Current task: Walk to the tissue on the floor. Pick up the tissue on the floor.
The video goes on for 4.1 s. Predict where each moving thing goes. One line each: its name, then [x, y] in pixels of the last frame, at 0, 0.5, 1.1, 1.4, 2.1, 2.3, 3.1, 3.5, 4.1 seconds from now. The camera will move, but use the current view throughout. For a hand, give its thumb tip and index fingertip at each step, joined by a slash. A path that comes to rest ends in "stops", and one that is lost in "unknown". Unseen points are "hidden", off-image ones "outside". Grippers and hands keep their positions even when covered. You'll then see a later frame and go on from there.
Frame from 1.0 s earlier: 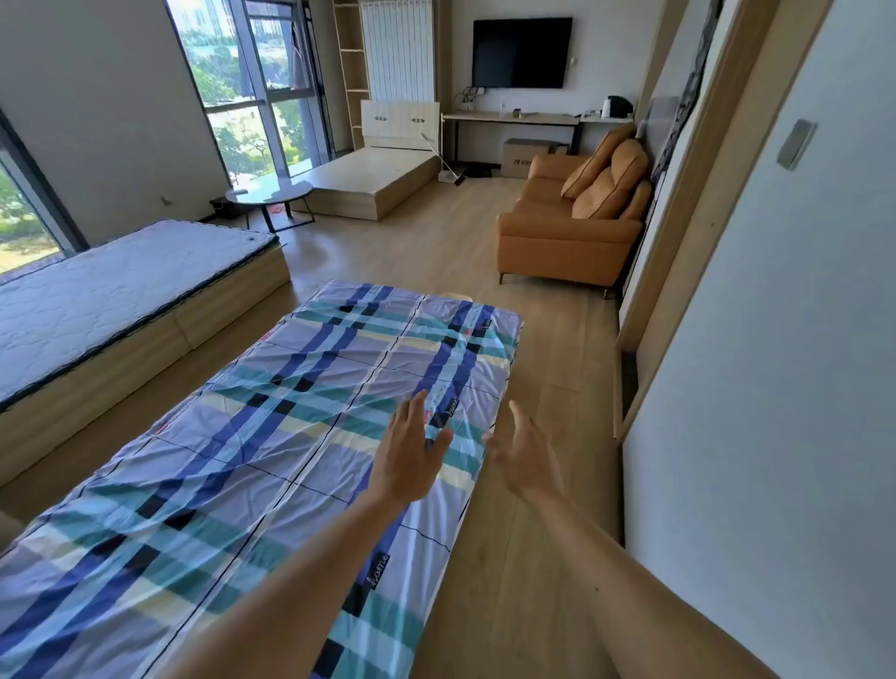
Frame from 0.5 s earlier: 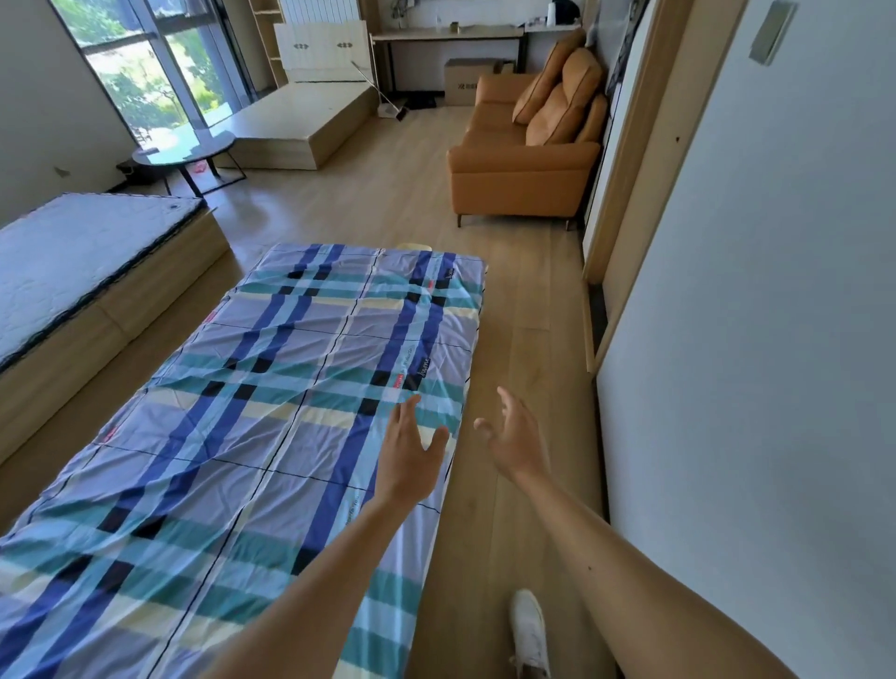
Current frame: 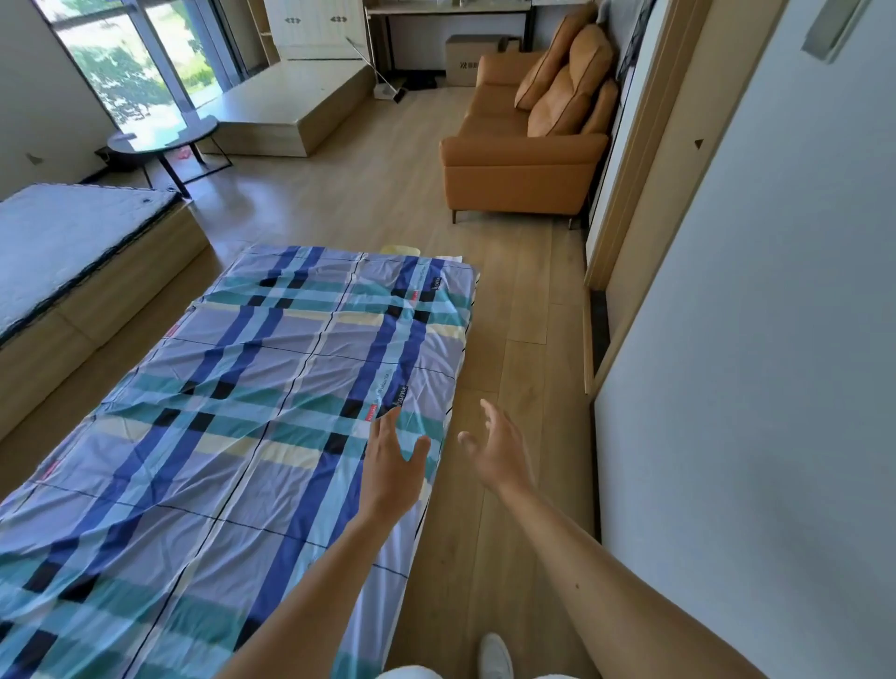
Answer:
left hand: [424, 436]/[399, 405] [454, 324]/[433, 309] [475, 228]/[460, 224] [486, 191]/[472, 189] [492, 152]/[483, 156] [486, 139]/[477, 144] [424, 111]/[417, 117] [377, 117]/[371, 125] [325, 124]/[322, 132]
right hand: [460, 429]/[484, 397] [486, 321]/[504, 305] [500, 232]/[515, 226] [507, 190]/[517, 186] [510, 134]/[515, 134] [500, 123]/[505, 123] [431, 98]/[427, 102] [382, 102]/[377, 108] [317, 121]/[311, 127]

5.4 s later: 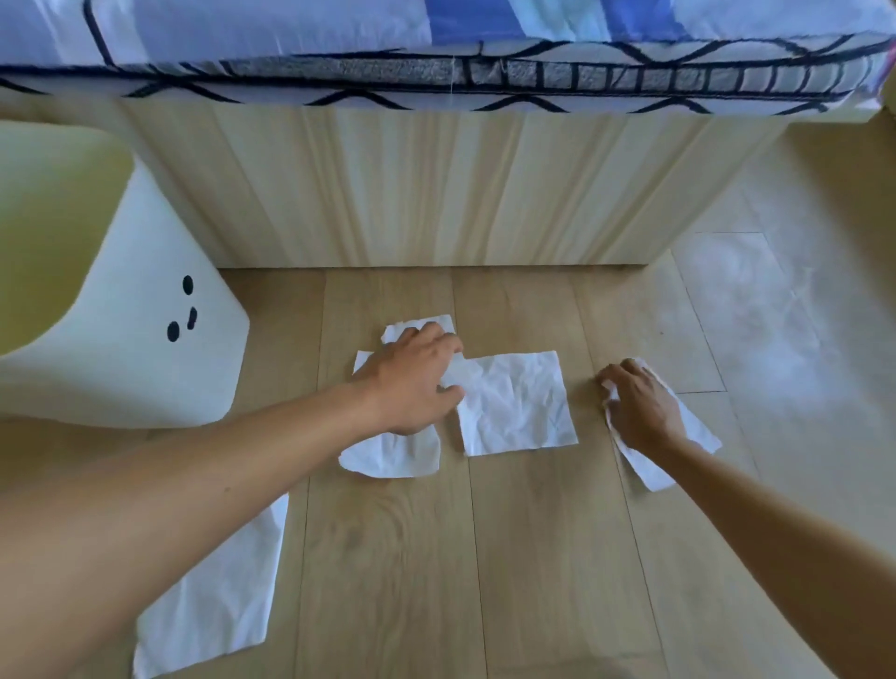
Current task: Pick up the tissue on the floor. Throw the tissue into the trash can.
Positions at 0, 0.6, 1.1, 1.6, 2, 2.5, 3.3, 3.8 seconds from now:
white paper tissue: [664, 428] [488, 437] [458, 480] [273, 509] [257, 582] [228, 636] outside hidden
white paper tissue: [515, 402] [515, 402] [500, 475] hidden hidden hidden hidden hidden
crumpled white paper tissue: [396, 427] [409, 426] [447, 418] [221, 483] hidden hidden hidden hidden
square white paper tissue: [217, 595] [217, 595] [217, 595] [217, 595] [217, 595] [160, 633] hidden hidden
left hand: [463, 383]/[459, 345] [417, 413]/[437, 359] [442, 403]/[436, 390] [100, 540]/[98, 507] outside outside outside outside
right hand: [614, 398]/[603, 385] [471, 385]/[479, 348] [451, 420]/[440, 386] [253, 466]/[221, 462] [205, 597]/[166, 622] [186, 589]/[151, 604] outside [33, 182]/[3, 153]

